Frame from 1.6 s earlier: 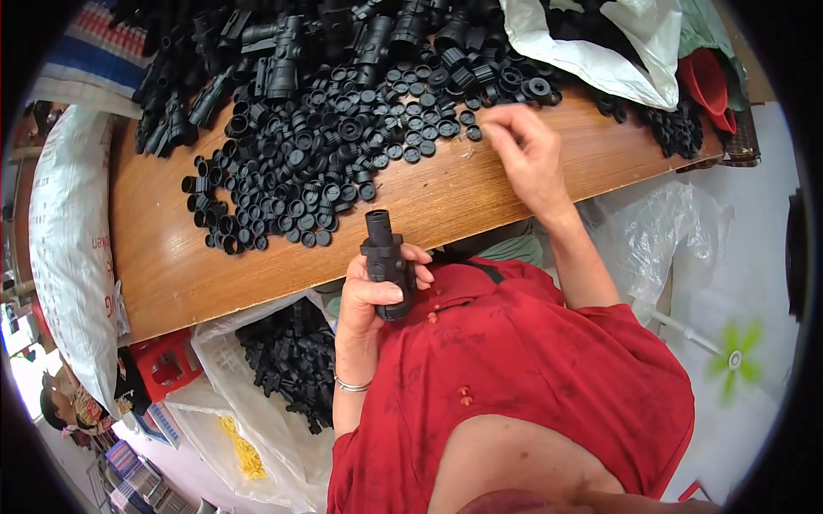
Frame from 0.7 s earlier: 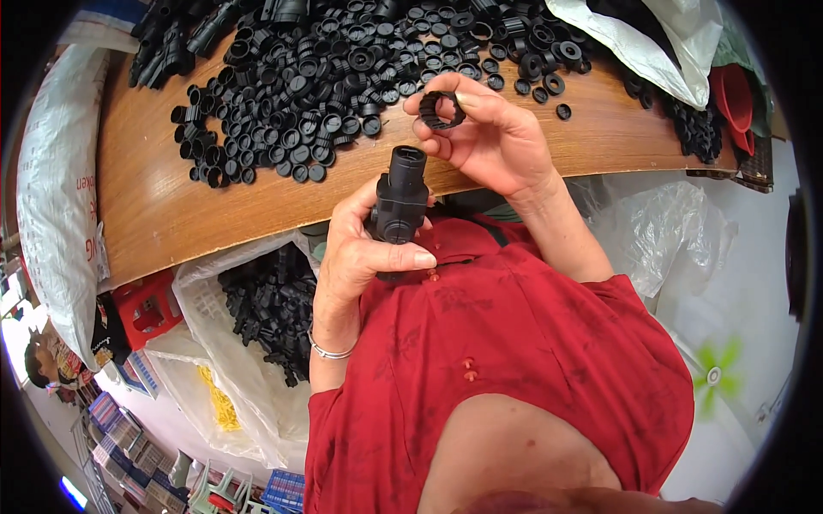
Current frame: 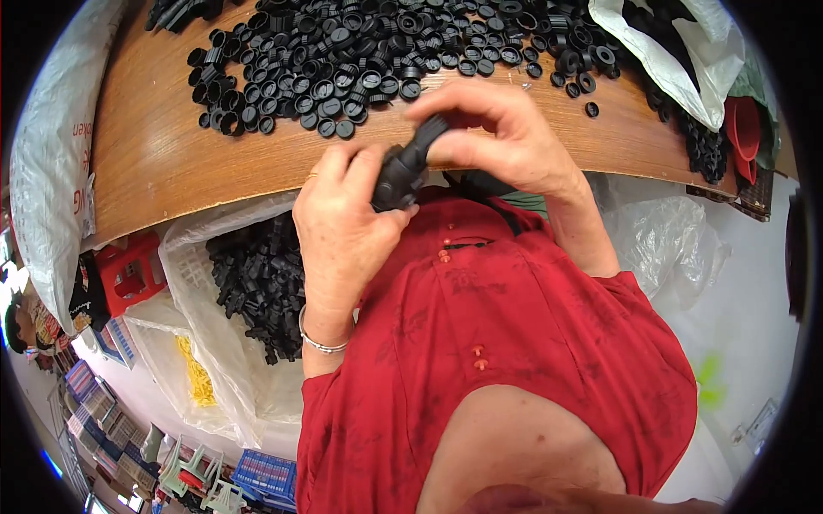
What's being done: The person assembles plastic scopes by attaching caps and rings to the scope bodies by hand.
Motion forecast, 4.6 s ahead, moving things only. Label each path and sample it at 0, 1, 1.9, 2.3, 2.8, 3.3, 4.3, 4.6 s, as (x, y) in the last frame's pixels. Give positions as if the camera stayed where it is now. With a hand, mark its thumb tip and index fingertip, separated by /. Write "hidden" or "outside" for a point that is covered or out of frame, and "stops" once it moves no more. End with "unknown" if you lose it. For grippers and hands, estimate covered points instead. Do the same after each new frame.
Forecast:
black plastic scope body: (400, 173) (387, 177) (390, 172) (412, 165) (425, 162) (416, 167) (514, 94) (467, 115)
black ribbed ring: (431, 131) (388, 133) (393, 134) (416, 127) (430, 123) (420, 123) (464, 112) (421, 127)
left hand: (410, 207)/(392, 152) (423, 207)/(384, 121) (420, 210)/(380, 117) (445, 199)/(416, 104) (457, 196)/(428, 95) (442, 199)/(424, 105) (437, 152)/(417, 119) (430, 149)/(418, 121)
right hand: (439, 153)/(416, 133) (520, 30)/(520, 26) (582, 55)/(589, 42) (589, 47)/(590, 33) (526, 47)/(519, 40) (446, 113)/(446, 101) (520, 97)/(527, 61) (450, 138)/(467, 87)

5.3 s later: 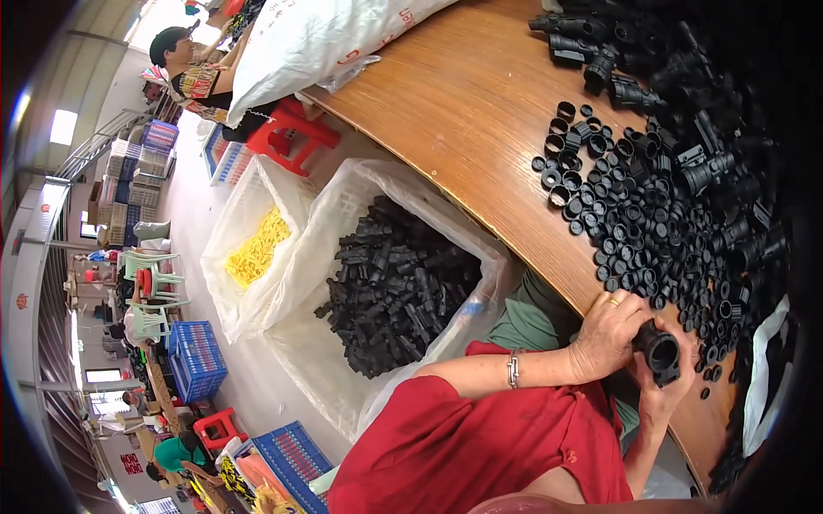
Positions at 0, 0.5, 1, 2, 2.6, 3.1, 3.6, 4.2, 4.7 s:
black plastic scope body: (657, 350) (662, 347) (676, 347) (672, 343) (681, 329) (681, 335) (667, 333) (603, 309) (615, 324)
black ribbed ring: hidden hidden hidden hidden (654, 327) (644, 329) (634, 314) (621, 266) (636, 286)
black eyepiece ring cap: hidden hidden hidden hidden hidden (634, 323) (626, 308) (626, 251) (648, 270)
small black round cap: hidden hidden hidden hidden hidden hidden hidden (687, 319) (668, 330)
left hand: (640, 334)/(649, 317) (636, 329)/(646, 319) (682, 371)/(684, 359) (681, 351)/(688, 330) (611, 293)/(615, 293) (640, 345)/(650, 315) (626, 332)/(639, 286) (607, 317)/(621, 274) (620, 294)/(635, 289)
right hand: (641, 358)/(667, 328) (646, 358)/(672, 325) (655, 355)/(664, 338) (647, 356)/(672, 329) (665, 335)/(681, 316) (702, 351)/(696, 311) (673, 374)/(706, 323) (676, 335)/(684, 329) (658, 347)/(669, 338)

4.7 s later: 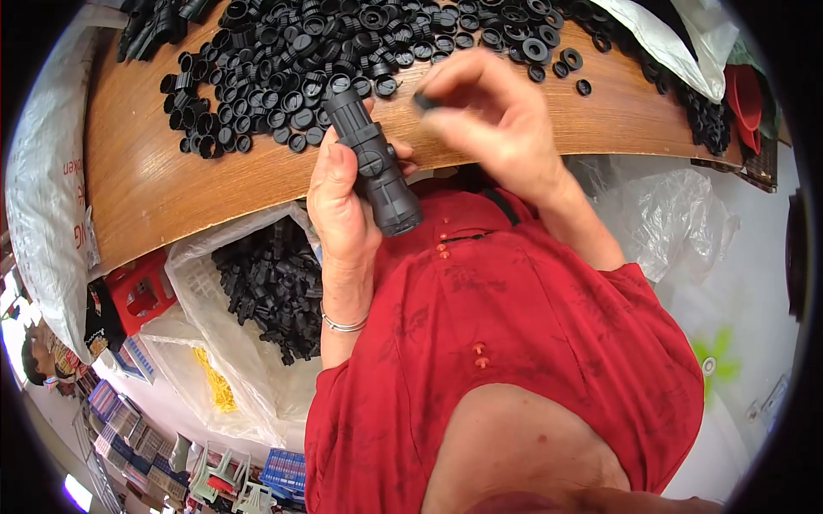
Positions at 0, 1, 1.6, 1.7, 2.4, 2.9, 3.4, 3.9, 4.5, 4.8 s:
black plastic scope body: (373, 161) (333, 173) (388, 124) (449, 156) (400, 141) (400, 143) (374, 148) (406, 145) (432, 140) (418, 127)
black ribbed ring: (347, 112) (306, 140) (341, 99) (353, 115) (410, 195) (408, 200) (396, 196) (424, 195) (460, 198) hidden
black eyepiece ring cap: (339, 86) (297, 126) (326, 89) hidden hidden hidden hidden hidden hidden hidden
black scope lens hood: hidden hidden hidden hidden hidden hidden hidden outside (470, 56) (442, 62)
left hand: (323, 147)/(364, 109) (385, 187)/(328, 132) (387, 153)/(358, 95) (408, 161)/(404, 99) (400, 170)/(442, 108) (381, 158)/(433, 103) (353, 178)/(405, 107) (404, 195)/(424, 102) (432, 184)/(472, 90) (456, 179)/(430, 91)
right hand: (436, 125)/(435, 104) (388, 201)/(380, 185) (449, 182)/(426, 119) (517, 172)/(480, 123) outside outside outside outside (466, 64)/(437, 35) (466, 68)/(416, 26)

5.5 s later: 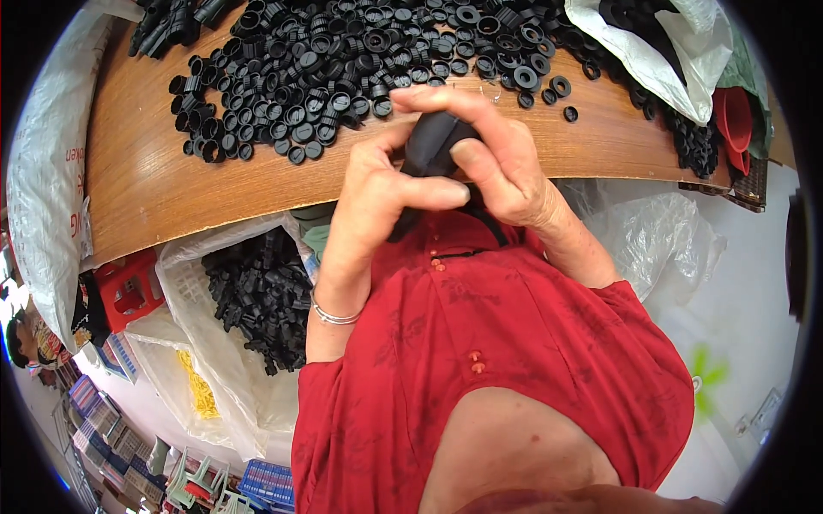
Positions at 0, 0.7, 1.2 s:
black plastic scope body: (422, 180) (430, 239) (441, 234)
black scope lens hood: (438, 139) (444, 187) (455, 189)
left hand: (462, 192)/(445, 147) (439, 226)/(432, 204) (445, 213)/(438, 205)
right hand: (466, 148)/(423, 101) (467, 204)/(423, 221) (451, 221)/(429, 235)

